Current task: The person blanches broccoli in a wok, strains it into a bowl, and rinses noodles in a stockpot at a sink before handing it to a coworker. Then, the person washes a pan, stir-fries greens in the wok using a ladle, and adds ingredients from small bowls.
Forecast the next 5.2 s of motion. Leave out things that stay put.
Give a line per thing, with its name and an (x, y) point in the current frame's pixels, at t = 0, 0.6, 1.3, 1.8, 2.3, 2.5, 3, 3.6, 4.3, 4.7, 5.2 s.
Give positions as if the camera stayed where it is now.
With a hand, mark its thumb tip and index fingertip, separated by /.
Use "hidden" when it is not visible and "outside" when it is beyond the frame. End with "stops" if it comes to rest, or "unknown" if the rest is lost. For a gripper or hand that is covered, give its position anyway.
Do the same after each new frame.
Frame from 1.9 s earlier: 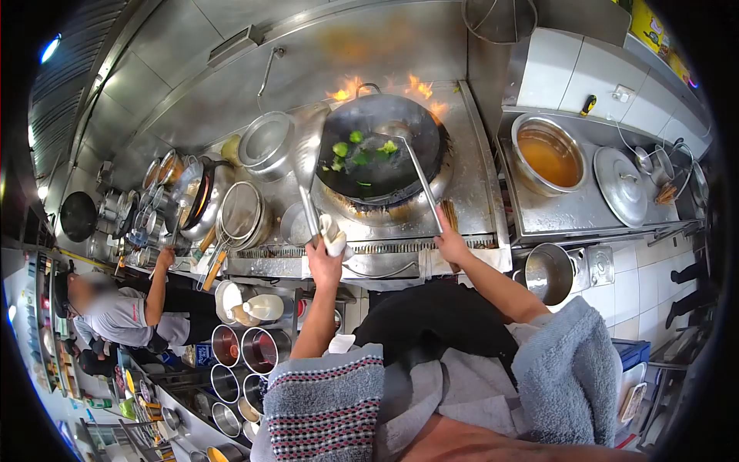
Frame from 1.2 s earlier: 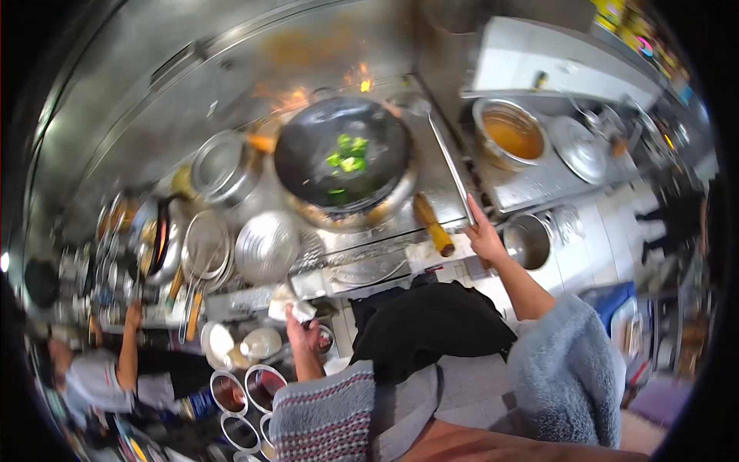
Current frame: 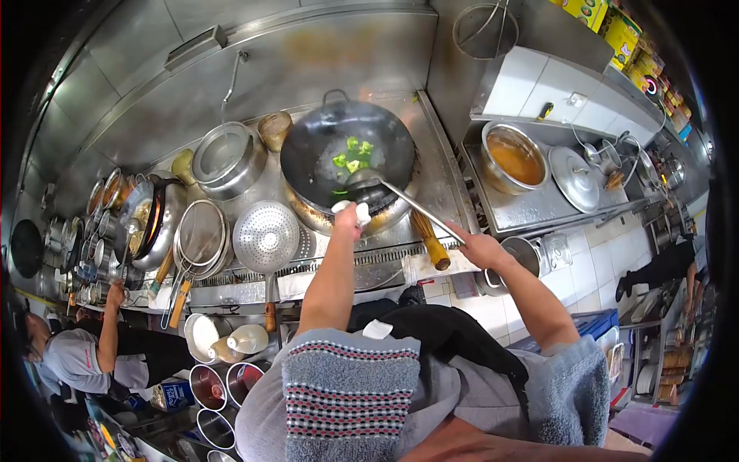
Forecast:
long steel ladle with wooden grip: (402, 196) (384, 202) (392, 197) (400, 195) (402, 145) (423, 109) (378, 220) (385, 161) (383, 144) (319, 369) outside
black wok: (348, 155) (360, 201) (358, 192) (352, 181) (338, 165) (331, 148) (345, 196) (363, 165) (384, 191) stops
broccoli florets: (353, 156) (351, 165) (347, 155) (340, 163) (344, 165) (331, 122) (334, 192) (354, 105) (344, 134) (294, 447) outside
white cloth: (352, 211) (358, 275) (353, 272) (356, 255) (340, 200) (358, 223) (366, 255) (337, 262) (359, 336) (419, 409) (451, 409)
left hand: (353, 203)/(356, 205) (354, 251)/(359, 250) (354, 259)/(356, 251) (355, 244)/(359, 242) (337, 188)/(346, 193) (359, 213)/(358, 212) (367, 242)/(371, 245) (352, 264)/(336, 258) (353, 325)/(358, 327) (410, 410)/(407, 413) (445, 411)/(442, 408)
right hand: (466, 251)/(452, 222) (455, 247)/(430, 220) (465, 242)/(440, 213) (485, 232)/(454, 206) (464, 228)/(450, 187) (447, 211)/(450, 168) (411, 229)/(414, 239) (453, 194)/(421, 180) (418, 159)/(403, 144) (392, 325)/(355, 326) outside

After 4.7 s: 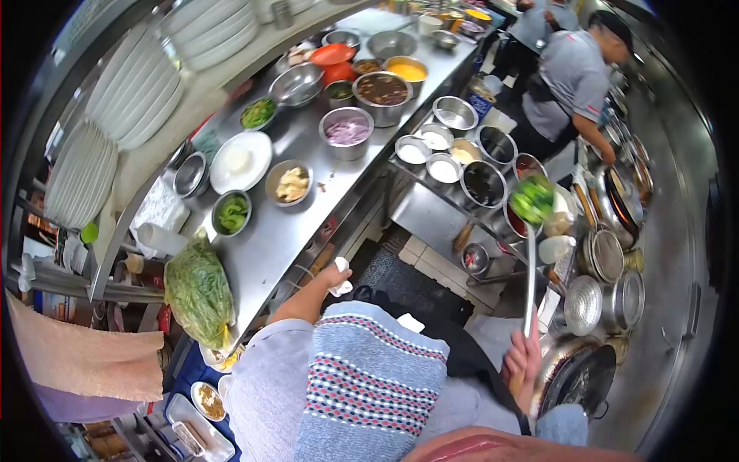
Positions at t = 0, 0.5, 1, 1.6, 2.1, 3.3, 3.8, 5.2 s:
long steel ladle with wooden grip: (531, 263) (352, 85) (349, 90) (555, 237) outside (559, 373) (569, 261) (470, 127)
broccoli florets: (532, 200) (326, 52) (311, 77) stops
white cloth: (341, 277) (330, 305) (293, 251) (270, 180) (401, 153) (456, 206) (398, 208) (360, 218)
small steel bowl of pale food pieces: (290, 184) (290, 184) (290, 184) (290, 184) (465, 197) (545, 274) (459, 212) (411, 211)
left hand: (351, 272)/(343, 265) (336, 300)/(336, 299) (300, 244)/(288, 237) (279, 175)/(278, 169) (407, 168)/(413, 166) (454, 222)/(461, 218) (405, 216)/(411, 210) (367, 225)/(373, 219)
right hand: (529, 338)/(534, 311) (356, 109)/(359, 93) (365, 127)/(363, 96) (528, 297)/(527, 279) outside (512, 382)/(536, 389) (542, 322)/(553, 308) (467, 158)/(469, 147)

